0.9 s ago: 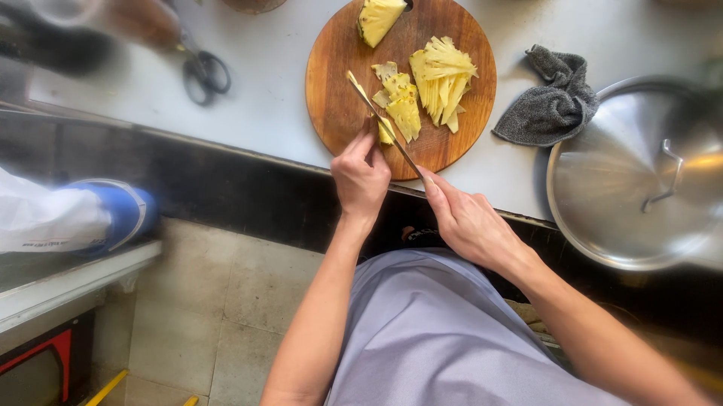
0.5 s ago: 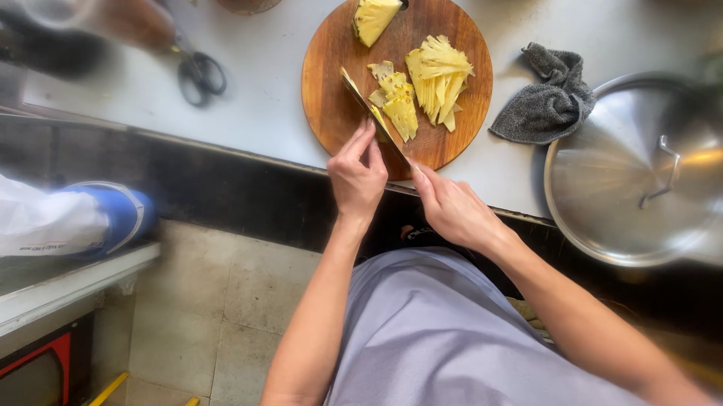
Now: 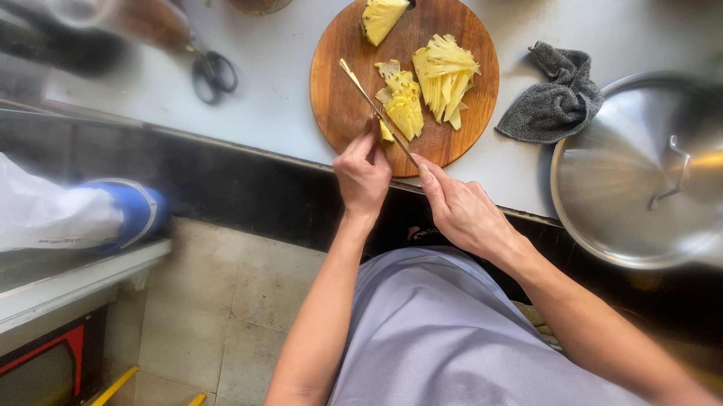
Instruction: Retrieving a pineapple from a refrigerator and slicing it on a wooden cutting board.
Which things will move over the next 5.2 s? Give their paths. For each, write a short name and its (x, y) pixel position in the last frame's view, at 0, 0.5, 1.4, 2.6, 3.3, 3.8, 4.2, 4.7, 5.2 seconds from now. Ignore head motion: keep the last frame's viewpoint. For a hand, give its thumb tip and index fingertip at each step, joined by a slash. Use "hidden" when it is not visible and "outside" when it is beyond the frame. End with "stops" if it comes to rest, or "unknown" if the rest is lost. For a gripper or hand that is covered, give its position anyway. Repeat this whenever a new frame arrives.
kitchen knife: (382, 117) (380, 115) (383, 122) (382, 123) (389, 132) (384, 130) (392, 143) (384, 116) (386, 133)
right hand: (425, 175)/(416, 152) (423, 172)/(416, 157) (427, 185)/(419, 162) (426, 185)/(418, 164) (427, 178)/(417, 162) (427, 189)/(420, 167) (430, 192)/(422, 173) (423, 178)/(418, 159) (425, 189)/(420, 168)

